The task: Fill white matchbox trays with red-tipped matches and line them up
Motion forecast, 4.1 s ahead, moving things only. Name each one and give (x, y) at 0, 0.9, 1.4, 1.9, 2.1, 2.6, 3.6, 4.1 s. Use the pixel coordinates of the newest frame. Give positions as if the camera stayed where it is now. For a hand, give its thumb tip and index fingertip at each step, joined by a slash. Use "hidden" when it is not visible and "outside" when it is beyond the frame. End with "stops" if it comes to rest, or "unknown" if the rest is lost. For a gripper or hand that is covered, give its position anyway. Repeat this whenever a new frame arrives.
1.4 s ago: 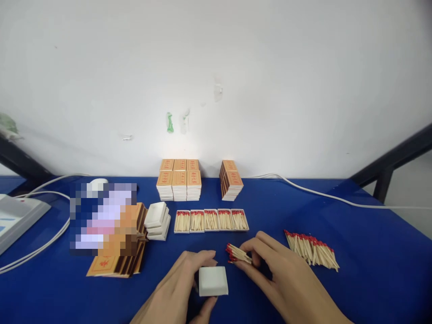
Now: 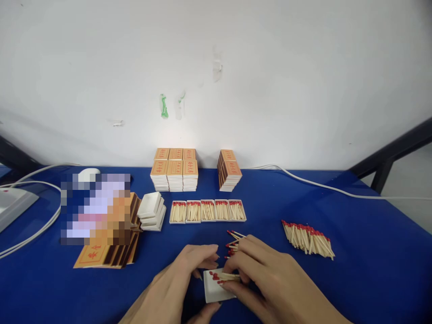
white matchbox tray: (219, 285) (219, 283) (218, 293) (218, 295) (221, 293) (217, 278) (219, 285) (219, 285)
bunch of red-tipped matches: (225, 277) (220, 284) (219, 291) (218, 296) (221, 294) (241, 246) (239, 248) (236, 248)
left hand: (219, 265)/(219, 256) (217, 302)/(208, 298) (222, 297)/(209, 298) (220, 301)/(213, 286) (224, 309)/(215, 275) (212, 284)/(215, 266) (218, 289)/(217, 272) (215, 287)/(217, 273)
right hand: (227, 279)/(229, 283) (237, 286)/(238, 293) (228, 299)/(228, 300) (229, 299)/(232, 302) (232, 286)/(234, 289) (239, 250)/(245, 236) (240, 247)/(243, 254) (233, 243)/(230, 251)

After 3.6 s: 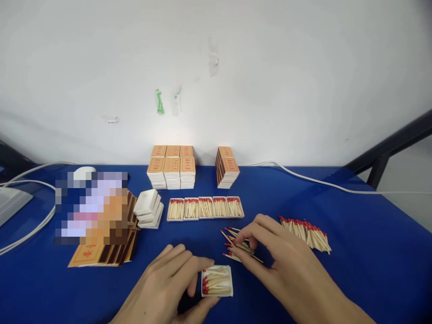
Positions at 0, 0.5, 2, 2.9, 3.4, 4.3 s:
bunch of red-tipped matches: (236, 245) (233, 244) (235, 250) (248, 229) (222, 272) (222, 274)
right hand: (237, 244)/(241, 250) (230, 239)/(228, 248) (236, 246)/(240, 253) (248, 228)/(252, 233) (227, 268)/(227, 269) (244, 282)/(241, 272)

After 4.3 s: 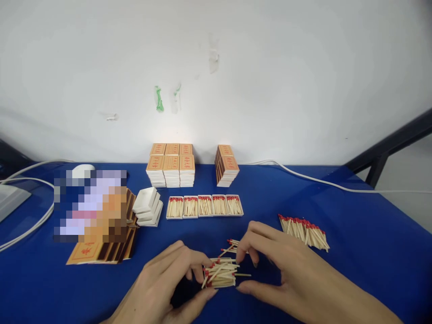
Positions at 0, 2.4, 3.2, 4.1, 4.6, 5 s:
left hand: (209, 280)/(213, 271) (212, 298)/(216, 274) (210, 280)/(210, 260) (213, 285)/(212, 267) (216, 282)/(209, 266) (215, 286)/(208, 273)
right hand: (243, 279)/(240, 269) (225, 270)/(227, 276) (234, 244)/(229, 247) (237, 246)/(233, 253) (242, 269)/(229, 272) (244, 254)/(235, 261)

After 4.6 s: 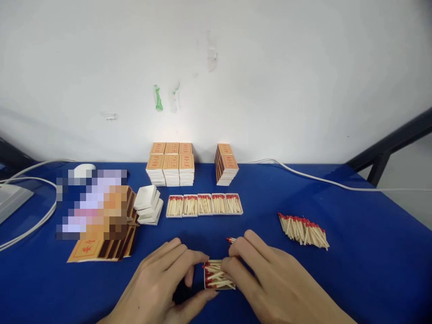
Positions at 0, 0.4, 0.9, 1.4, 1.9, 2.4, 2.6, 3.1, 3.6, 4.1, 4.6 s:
white matchbox tray: (219, 274) (218, 275) (218, 274) (216, 270) (215, 271) (215, 268) (215, 268) (215, 264) (215, 264) (215, 263) (220, 275)
bunch of red-tipped matches: (217, 274) (218, 274) (218, 274) (216, 270) (215, 271) (214, 268) (214, 268) (213, 265) (215, 263) (215, 263) (220, 275)
single red-tipped match: hidden (224, 297) (224, 297) (224, 297) (224, 297) (224, 297) (224, 297) (224, 297) (219, 291) (215, 273) hidden
left hand: (214, 279)/(208, 264) (213, 283)/(207, 270) (211, 280)/(205, 269) (208, 277)/(203, 266) (206, 275)/(204, 261) (209, 274)/(196, 270) (209, 272)/(198, 268) (202, 273)/(209, 275) (205, 277)/(214, 257) (202, 273)/(208, 251) (213, 282)/(209, 252)
right hand: (240, 266)/(228, 269) (242, 251)/(233, 258) (237, 254)/(219, 249) (240, 239)/(240, 248) (237, 243)/(231, 250) (235, 264)/(219, 270) (232, 269)/(215, 270) (221, 263)/(212, 269) (232, 295)/(233, 301) (239, 269)/(233, 287) (232, 257)/(224, 254)

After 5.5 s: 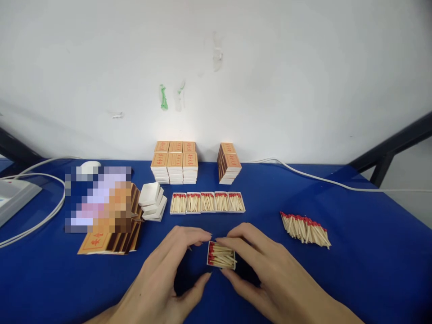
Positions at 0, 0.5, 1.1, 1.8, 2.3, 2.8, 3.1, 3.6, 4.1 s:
white matchbox tray: (221, 256) (224, 242) (219, 258) (222, 271) (227, 249) (225, 245) (223, 256) (234, 240) (253, 205)
bunch of red-tipped matches: (221, 256) (224, 242) (219, 258) (222, 271) (227, 249) (225, 245) (223, 256) (234, 240) (253, 205)
left hand: (199, 268)/(209, 240) (202, 264)/(211, 236) (205, 266)/(213, 245) (210, 275)/(222, 248) (198, 270)/(204, 225) (197, 261)/(199, 224) (195, 259)/(197, 221) (196, 261)/(200, 224) (195, 260)/(200, 226)
right hand: (230, 264)/(214, 246) (233, 256)/(217, 236) (229, 252)/(214, 242) (222, 270)/(225, 265) (236, 258)/(224, 242) (231, 252)/(220, 241) (224, 280)/(217, 228) (236, 251)/(228, 226) (252, 211)/(249, 195)

